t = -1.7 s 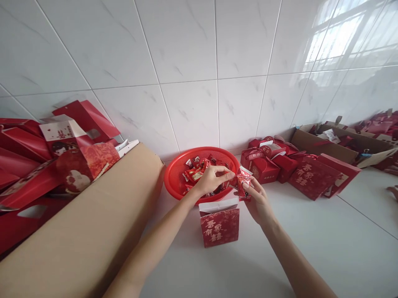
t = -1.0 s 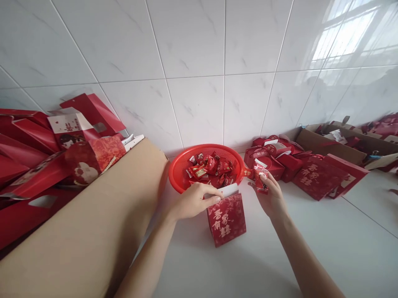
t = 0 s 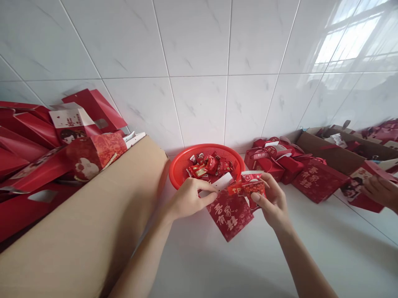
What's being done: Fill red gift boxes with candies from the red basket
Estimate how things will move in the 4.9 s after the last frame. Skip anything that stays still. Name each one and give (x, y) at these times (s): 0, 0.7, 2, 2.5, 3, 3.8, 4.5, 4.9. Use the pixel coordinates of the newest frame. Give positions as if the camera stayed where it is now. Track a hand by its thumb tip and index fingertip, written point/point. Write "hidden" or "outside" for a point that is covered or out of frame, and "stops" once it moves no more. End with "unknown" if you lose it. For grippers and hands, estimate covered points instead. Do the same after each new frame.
red floral gift box with calligraphy: (229, 212) (223, 212) (223, 218) (224, 218) (224, 217) (224, 218) (227, 211) (228, 206)
bunch of red wrapped candies: (249, 188) (244, 191) (232, 195) (231, 197) (229, 192) hidden hidden hidden
left hand: (218, 195)/(221, 198) (219, 206)/(226, 197) (221, 217)/(227, 192) (225, 218)/(228, 190) (220, 215)/(228, 192) (215, 214)/(226, 188) (212, 179)/(218, 173) (224, 188)/(218, 166)
right hand: (251, 191)/(253, 179) (247, 193)/(245, 181) (219, 206)/(228, 188) (221, 212)/(222, 193) (232, 191)/(228, 187) (227, 197)/(216, 193) (236, 197)/(228, 192) (240, 193)/(235, 193)

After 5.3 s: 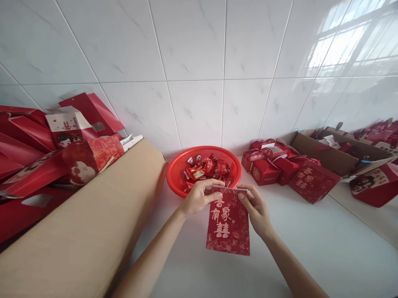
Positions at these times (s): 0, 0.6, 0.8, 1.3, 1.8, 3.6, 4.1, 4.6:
red floral gift box with calligraphy: (228, 220) (227, 222) (227, 222) (303, 185) (307, 183) (300, 184) stops
right hand: (240, 193)/(237, 190) (240, 193)/(236, 194) (240, 193)/(239, 199) (324, 174)/(322, 179) (326, 175)/(325, 179) (321, 184)/(330, 184) (310, 184)/(312, 183) (254, 218)/(256, 198)

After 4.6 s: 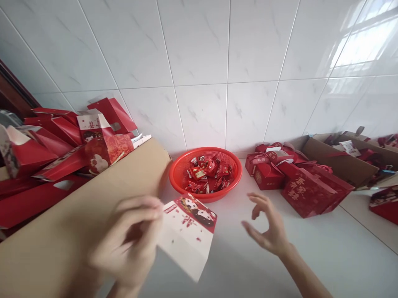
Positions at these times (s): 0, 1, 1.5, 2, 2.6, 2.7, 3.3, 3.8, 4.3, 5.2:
red and white gift box with cartoon couple: (188, 234) (205, 217) (210, 216) (211, 213) (206, 213) (205, 213) (204, 215) (203, 214) (207, 213) (208, 213)
left hand: (165, 203)/(164, 212) (199, 214)/(196, 208) (207, 223)/(206, 217) (209, 218)/(211, 215) (204, 205)/(206, 218) (203, 205)/(205, 217) (203, 207)/(205, 216) (193, 171)/(196, 175) unknown
right hand: (246, 220)/(249, 199) (230, 239)/(220, 219) (229, 229)/(227, 224) (229, 221)/(225, 213) (219, 219)/(220, 219) (221, 221)/(220, 221) (219, 220)/(219, 224) (221, 204)/(222, 213) (236, 200)/(231, 203) (235, 200)/(231, 204)

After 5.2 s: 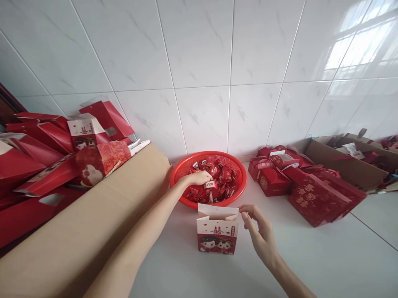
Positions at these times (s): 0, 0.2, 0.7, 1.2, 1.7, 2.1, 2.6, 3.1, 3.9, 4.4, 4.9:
square red candy packet with black character: hidden hidden hidden hidden hidden (212, 176) (236, 182) (259, 202) (257, 202) stops
left hand: (207, 182)/(205, 183) (211, 184)/(216, 187) (222, 188)/(214, 184) (211, 177)/(200, 180) (210, 177)/(209, 180) (210, 177)/(215, 175) (235, 181)/(239, 174) (237, 167)/(242, 166) (205, 179)/(205, 178) (211, 189)/(213, 184) (212, 177)/(219, 176)
right hand: (244, 212)/(239, 215) (243, 212)/(238, 216) (243, 212)/(239, 217) (242, 212)/(238, 219) (242, 212)/(239, 221) (243, 211)/(241, 222) (249, 207)/(245, 200) (252, 203)/(248, 218) (251, 203)/(245, 203) stops

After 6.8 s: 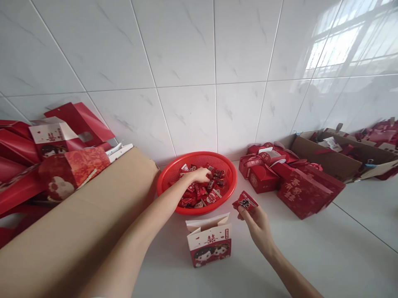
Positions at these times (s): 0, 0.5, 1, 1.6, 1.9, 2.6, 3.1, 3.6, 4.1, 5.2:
square red candy packet with black character: (245, 203) (245, 203) (245, 203) (244, 203) (244, 204) (244, 202) (245, 202) (245, 202) (251, 198) (252, 198)
narrow red candy packet with white label: hidden hidden hidden hidden hidden hidden hidden (212, 173) (236, 192) (239, 197)
left hand: (206, 182)/(211, 181) (213, 184)/(218, 176) (209, 187)/(214, 183) (208, 188)/(211, 183) (209, 175)/(211, 170) (207, 173)/(210, 167) (207, 175)/(208, 169) (215, 167)/(213, 170) (240, 181)/(237, 184) (244, 186)/(244, 194)
right hand: (240, 204)/(236, 205) (239, 205)/(235, 205) (239, 206)/(235, 205) (239, 205)/(234, 205) (238, 206)/(234, 206) (240, 204)/(237, 207) (240, 203)/(238, 205) (240, 203)/(237, 206) (245, 201)/(241, 201) (244, 202)/(244, 201)

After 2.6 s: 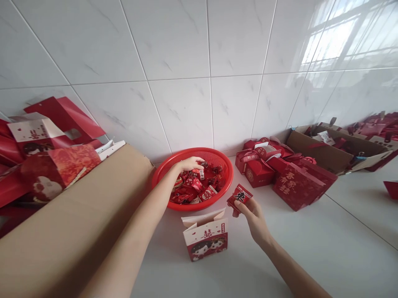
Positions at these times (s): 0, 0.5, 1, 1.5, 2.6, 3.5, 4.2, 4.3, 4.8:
square red candy packet with black character: (240, 197) (241, 197) (241, 196) (247, 192) (248, 192) (247, 196) (247, 197) stops
narrow red candy packet with white label: hidden hidden (208, 169) (232, 187) (235, 192) (233, 194) stops
left hand: (203, 169)/(206, 163) (203, 171)/(204, 165) (211, 163)/(209, 166) (236, 176)/(233, 179) (239, 181)/(240, 189) (229, 191)/(232, 189) (226, 180)/(232, 184) (221, 183)/(230, 182) (202, 174)/(204, 167)
right hand: (235, 199)/(233, 202) (236, 198)/(234, 200) (236, 198)/(233, 201) (241, 196)/(237, 196) (240, 197)/(239, 196) (235, 198)/(239, 204) (235, 199)/(235, 203) (236, 198)/(234, 202) (235, 200)/(233, 200)

